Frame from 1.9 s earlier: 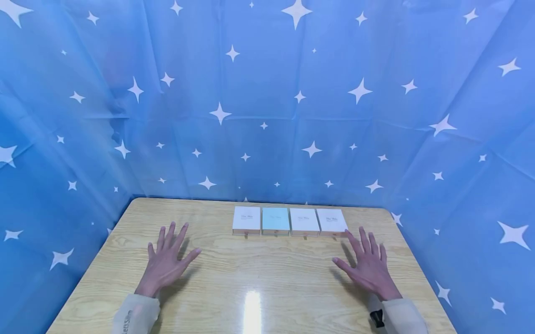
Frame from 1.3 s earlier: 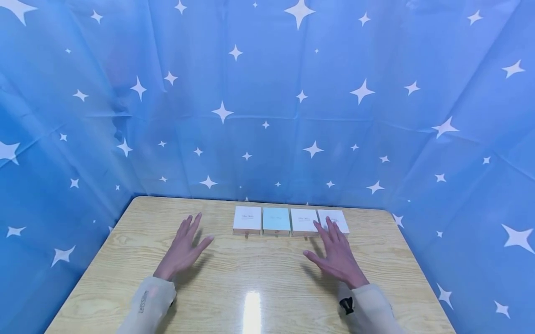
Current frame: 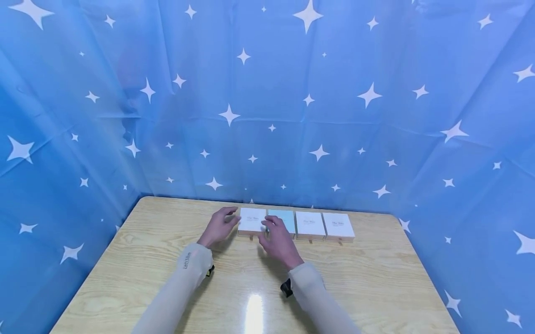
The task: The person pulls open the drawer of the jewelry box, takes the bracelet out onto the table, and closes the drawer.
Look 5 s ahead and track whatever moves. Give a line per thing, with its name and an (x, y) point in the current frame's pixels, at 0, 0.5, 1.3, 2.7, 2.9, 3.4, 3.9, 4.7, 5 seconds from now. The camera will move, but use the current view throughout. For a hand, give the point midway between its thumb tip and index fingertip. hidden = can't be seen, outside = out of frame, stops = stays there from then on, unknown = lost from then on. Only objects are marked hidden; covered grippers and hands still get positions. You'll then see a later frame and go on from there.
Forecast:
white jewelry box with drawer: (252, 221) (252, 221) (252, 222) (252, 240) (255, 243) (261, 254) (266, 265) (272, 278) (272, 279)
left hand: (245, 212) (248, 211) (250, 212) (248, 234) (249, 238) (256, 250) (261, 268) (267, 284) (268, 286)
right hand: (267, 228) (263, 233) (264, 232) (272, 245) (274, 247) (283, 252) (288, 257) (291, 265) (291, 266)

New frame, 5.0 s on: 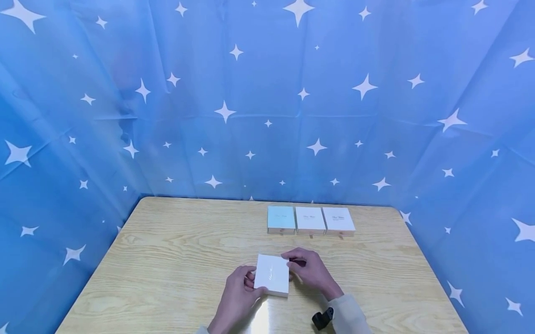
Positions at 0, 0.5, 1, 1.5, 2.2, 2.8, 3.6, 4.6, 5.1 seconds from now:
left hand: (268, 282) (270, 272) (284, 275) stops
right hand: (291, 261) (294, 257) (298, 266) (296, 280) (297, 277) (298, 278) (305, 279) (311, 278) (317, 278)

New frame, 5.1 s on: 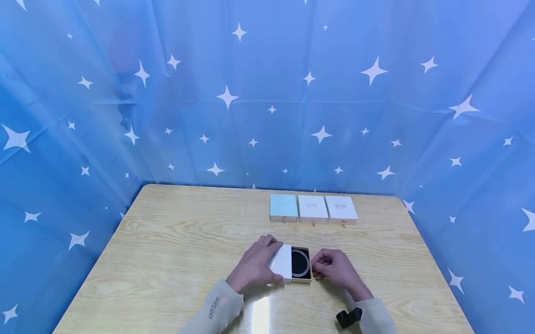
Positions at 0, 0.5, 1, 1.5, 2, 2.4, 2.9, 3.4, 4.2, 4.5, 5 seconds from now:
right hand: (319, 266) (325, 267) (326, 263) (319, 257) (305, 265) (303, 264) (301, 262) (301, 264) (300, 264) (301, 264) (306, 262)

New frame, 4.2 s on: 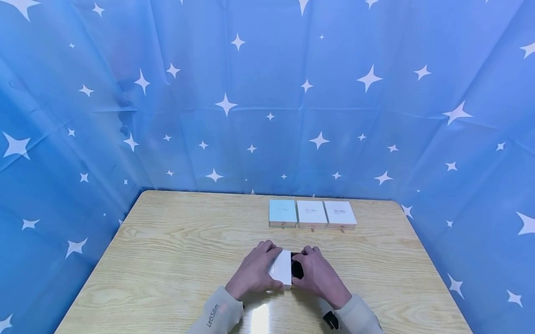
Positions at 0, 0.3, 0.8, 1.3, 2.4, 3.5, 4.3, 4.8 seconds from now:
pale pink bangle bracelet: (303, 267) (302, 267) (306, 266) (318, 262) (353, 264) (377, 275) stops
right hand: (299, 269) (300, 270) (305, 267) (316, 260) (353, 260) (375, 271) (372, 264) (355, 255)

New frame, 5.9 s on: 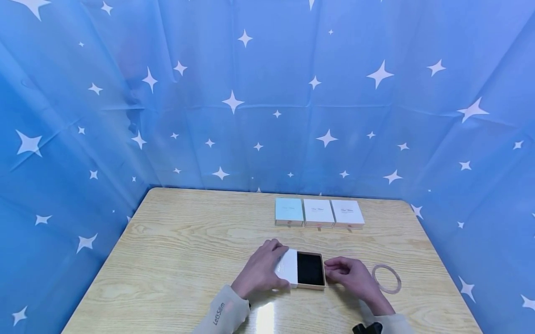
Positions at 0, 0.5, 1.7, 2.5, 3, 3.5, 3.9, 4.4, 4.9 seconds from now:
left hand: (296, 267) (296, 267) (296, 267) (295, 267) (296, 267) (296, 267) (288, 260) (271, 265) (273, 276)
right hand: (332, 270) (331, 274) (319, 272) (308, 271) (305, 271) (305, 267) (307, 261) (306, 252) (300, 254)

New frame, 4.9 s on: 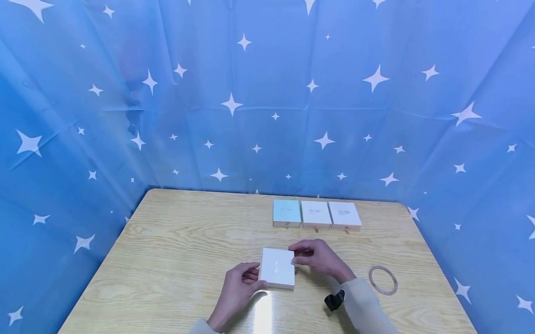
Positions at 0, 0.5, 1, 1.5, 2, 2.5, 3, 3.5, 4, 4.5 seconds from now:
white jewelry box with drawer: (278, 268) (277, 267) (275, 267) (268, 262) (256, 249) (245, 237) (227, 229) (220, 226) stops
left hand: (270, 276) (270, 275) (267, 272) (258, 263) (245, 242) (236, 225) (223, 216) (215, 212) (219, 208) (233, 199)
right hand: (297, 255) (297, 256) (295, 258) (291, 259) (278, 252) (265, 244) (245, 239) (237, 235) (239, 237) (255, 235)

